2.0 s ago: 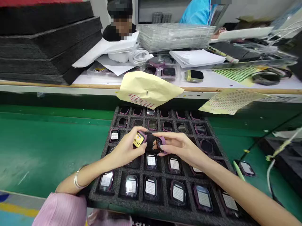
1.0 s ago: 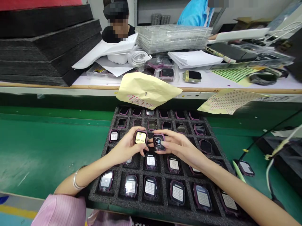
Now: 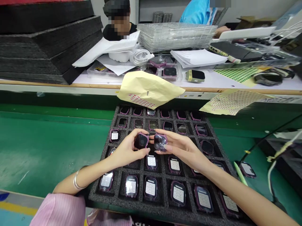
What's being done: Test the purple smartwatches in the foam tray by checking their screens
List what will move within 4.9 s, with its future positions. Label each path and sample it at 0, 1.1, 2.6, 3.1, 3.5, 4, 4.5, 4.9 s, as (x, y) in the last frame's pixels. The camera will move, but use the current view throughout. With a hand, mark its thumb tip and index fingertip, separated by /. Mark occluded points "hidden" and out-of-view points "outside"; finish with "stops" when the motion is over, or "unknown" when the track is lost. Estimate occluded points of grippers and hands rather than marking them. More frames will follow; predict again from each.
purple smartwatch with yellow watch face: (141, 141) (140, 145) (137, 142) (142, 142) (143, 142) (145, 143) (142, 147) (141, 144)
purple smartwatch: (160, 142) (162, 147) (165, 148) (160, 146) (164, 144) (165, 145) (160, 149) (161, 147)
left hand: (150, 149)/(149, 135) (146, 149)/(150, 137) (144, 146)/(147, 134) (150, 148)/(149, 132) (147, 145)/(149, 130) (148, 146)/(151, 132) (147, 153)/(152, 141) (148, 149)/(150, 135)
right hand: (165, 146)/(156, 131) (164, 152)/(155, 137) (166, 152)/(158, 138) (163, 146)/(154, 134) (165, 146)/(157, 131) (165, 145)/(159, 136) (163, 154)/(155, 143) (164, 151)/(156, 138)

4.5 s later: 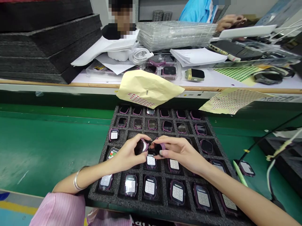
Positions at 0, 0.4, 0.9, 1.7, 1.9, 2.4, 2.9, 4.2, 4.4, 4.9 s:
purple smartwatch with yellow watch face: (141, 147) (140, 144) (141, 144) (139, 146) (140, 145) (141, 145) (140, 147) (145, 145) (145, 145) (141, 141)
purple smartwatch: (159, 149) (160, 147) (166, 147) (160, 151) (163, 148) (164, 143) (168, 147) (165, 145) (165, 145) (160, 139)
left hand: (146, 152)/(151, 140) (147, 148)/(149, 134) (147, 148)/(150, 135) (145, 150)/(149, 139) (146, 149)/(150, 138) (146, 150)/(151, 137) (145, 152)/(149, 139) (148, 147)/(152, 133) (148, 148)/(152, 134) (145, 144)/(147, 129)
right hand: (162, 153)/(155, 142) (163, 150)/(155, 137) (169, 152)/(159, 137) (162, 153)/(154, 140) (164, 151)/(157, 139) (166, 149)/(160, 139) (170, 154)/(165, 142) (165, 148)/(157, 135) (163, 147)/(157, 136) (153, 142)/(150, 136)

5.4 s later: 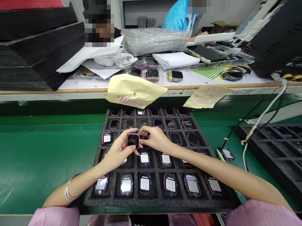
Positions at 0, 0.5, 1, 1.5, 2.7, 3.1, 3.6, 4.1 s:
purple smartwatch with yellow watch face: (133, 141) (129, 139) (133, 160) (134, 158) (133, 134) (135, 139) (136, 142) (131, 135)
left hand: (137, 144)/(138, 129) (135, 142)/(136, 130) (130, 160)/(133, 160) (132, 158)/(134, 158) (141, 136)/(139, 123) (144, 141)/(143, 128) (141, 147)/(145, 135) (137, 138)/(139, 127)
right hand: (140, 140)/(138, 136) (161, 137)/(161, 137) (162, 138)/(160, 137) (157, 140)/(157, 137) (162, 142)/(152, 130) (162, 144)/(151, 131) (161, 143)/(151, 132) (166, 139)/(157, 129)

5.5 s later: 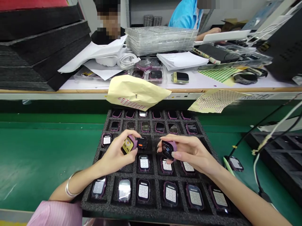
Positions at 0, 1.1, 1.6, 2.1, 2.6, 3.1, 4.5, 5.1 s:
purple smartwatch with yellow watch face: (129, 144) (141, 147) (141, 145) (140, 145) (129, 140) (125, 142) hidden hidden
purple smartwatch: (168, 149) (164, 150) (164, 148) (160, 141) (163, 144) stops
purple smartwatch: hidden hidden hidden hidden (180, 144) (178, 141) (163, 143) (165, 143)
purple smartwatch: (115, 126) (115, 126) (115, 126) (115, 126) (115, 126) (115, 126) (134, 144) (134, 145)
left hand: (136, 148)/(140, 137) (143, 150)/(148, 137) (145, 144)/(147, 137) (144, 142)/(146, 137) (132, 145)/(133, 134) (120, 124)/(117, 123) (143, 148)/(141, 131) (139, 149)/(143, 139)
right hand: (172, 153)/(162, 138) (164, 149)/(156, 141) (163, 159)/(155, 138) (160, 148)/(154, 133) (179, 140)/(179, 138) (174, 141)/(177, 136) (165, 148)/(156, 134) (166, 147)/(157, 132)

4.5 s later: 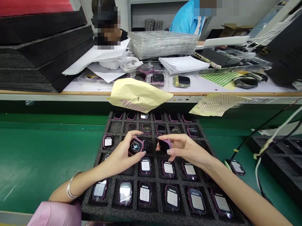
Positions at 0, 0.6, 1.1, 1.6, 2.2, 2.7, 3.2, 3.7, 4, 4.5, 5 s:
purple smartwatch: (165, 146) (167, 146) hidden hidden (170, 145) (166, 147) (164, 149) (164, 150) (171, 147) (182, 147) (182, 147)
purple smartwatch: (136, 146) (136, 148) (131, 140) (129, 140) (132, 144) (140, 144) (143, 147) (143, 147) (143, 147) (145, 151) (138, 149)
left hand: (144, 150)/(143, 133) (141, 152)/(145, 142) (142, 148)/(143, 133) (139, 147)/(141, 134) (138, 148)/(142, 137) (143, 151)/(144, 135) (143, 152)/(147, 139) (144, 151)/(147, 141) (145, 151)/(146, 140) (146, 155)/(147, 142) (143, 153)/(146, 143)

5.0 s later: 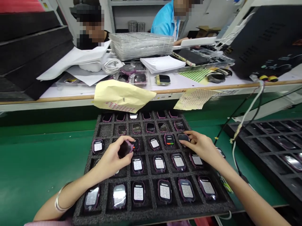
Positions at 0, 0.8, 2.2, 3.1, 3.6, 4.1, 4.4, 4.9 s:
purple smartwatch: (126, 149) (127, 142) (128, 146) (126, 144) (130, 141) (133, 145) stops
purple smartwatch: (184, 139) (152, 138) (154, 140) (156, 141) (153, 139) (153, 142) stops
left hand: (133, 152)/(134, 141) (134, 145)/(135, 133) (132, 150)/(137, 139) (132, 146)/(134, 137) (136, 148)/(136, 132) (133, 148)/(137, 135) (134, 148)/(138, 137) (137, 145)/(139, 138)
right hand: (179, 138)/(183, 135) (156, 140)/(146, 128) (157, 146)/(151, 134) (158, 145)/(152, 134) (156, 141)/(149, 132) (155, 145)/(146, 134) (155, 146)/(147, 136) (155, 143)/(147, 133)

